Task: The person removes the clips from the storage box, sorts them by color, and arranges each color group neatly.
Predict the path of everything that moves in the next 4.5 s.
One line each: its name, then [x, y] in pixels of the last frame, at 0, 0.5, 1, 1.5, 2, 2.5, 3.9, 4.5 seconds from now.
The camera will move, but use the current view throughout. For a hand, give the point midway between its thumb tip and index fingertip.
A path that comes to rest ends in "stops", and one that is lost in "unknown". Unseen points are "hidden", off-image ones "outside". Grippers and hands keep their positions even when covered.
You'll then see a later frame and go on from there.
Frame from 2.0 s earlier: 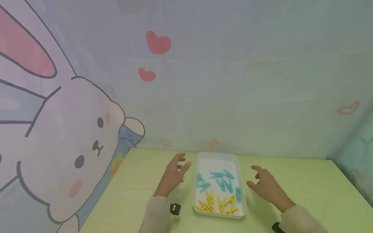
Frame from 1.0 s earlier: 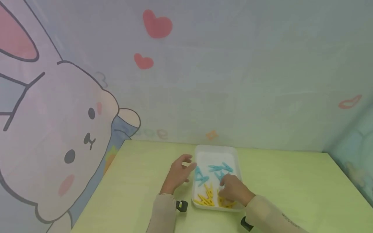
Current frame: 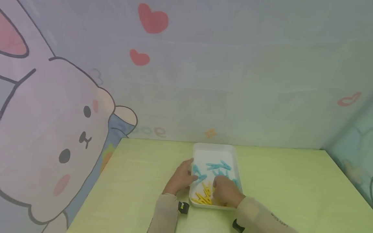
yellow clothespin: [221, 189] [222, 185] [236, 170] [248, 167] [250, 167] [250, 168] [253, 170] [253, 170]
right hand: [213, 186] [217, 175] [231, 163] [243, 161] [247, 165] [247, 162] [203, 178] [204, 177]

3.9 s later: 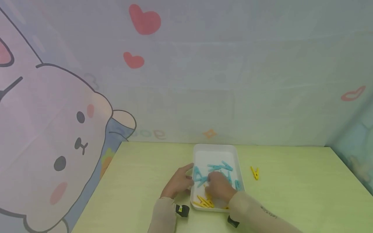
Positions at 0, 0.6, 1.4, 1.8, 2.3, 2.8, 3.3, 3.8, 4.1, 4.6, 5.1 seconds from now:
yellow clothespin: [208, 194] [208, 191] [219, 175] [226, 171] [237, 166] [248, 161] [257, 163] [265, 167] stops
right hand: [205, 181] [206, 179] [215, 166] [222, 164] [232, 159] [242, 155] [251, 157] [258, 160] [260, 162] [259, 163] [259, 159]

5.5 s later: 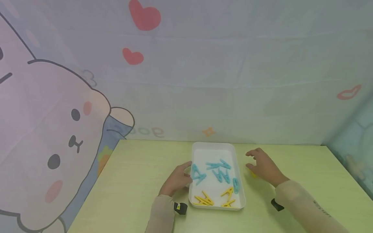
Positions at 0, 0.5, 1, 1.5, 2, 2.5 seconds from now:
yellow clothespin: [228, 192] [228, 192] [228, 192] [225, 191] [222, 189] [221, 182]
right hand: [242, 158] [227, 173] [224, 187] [221, 192] [219, 187] [217, 179]

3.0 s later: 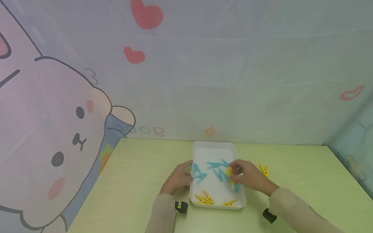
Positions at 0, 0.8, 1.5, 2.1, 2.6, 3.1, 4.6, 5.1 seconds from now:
yellow clothespin: [231, 175] [245, 168] [264, 166] [276, 168] [278, 173] [274, 170] hidden [275, 174]
right hand: [225, 169] [239, 163] [256, 159] [268, 162] [273, 167] [269, 167] [252, 164] [238, 172]

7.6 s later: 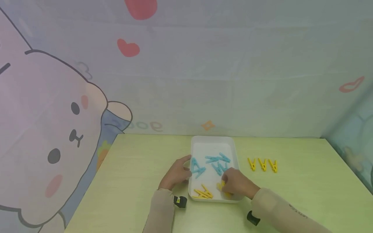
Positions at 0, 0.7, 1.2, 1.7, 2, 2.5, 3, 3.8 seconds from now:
yellow clothespin: [223, 186] [226, 179] [239, 171] [255, 163] [263, 162] [275, 161] [284, 162] [283, 163]
right hand: [221, 181] [220, 172] [232, 162] [248, 156] [256, 155] [266, 155] [274, 157] [276, 160]

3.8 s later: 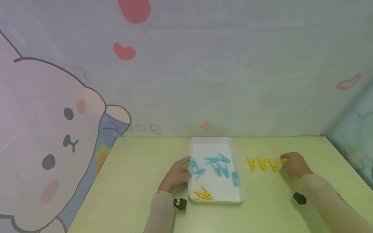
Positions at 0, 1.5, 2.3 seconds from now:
right hand: [277, 159] [263, 148] [233, 152]

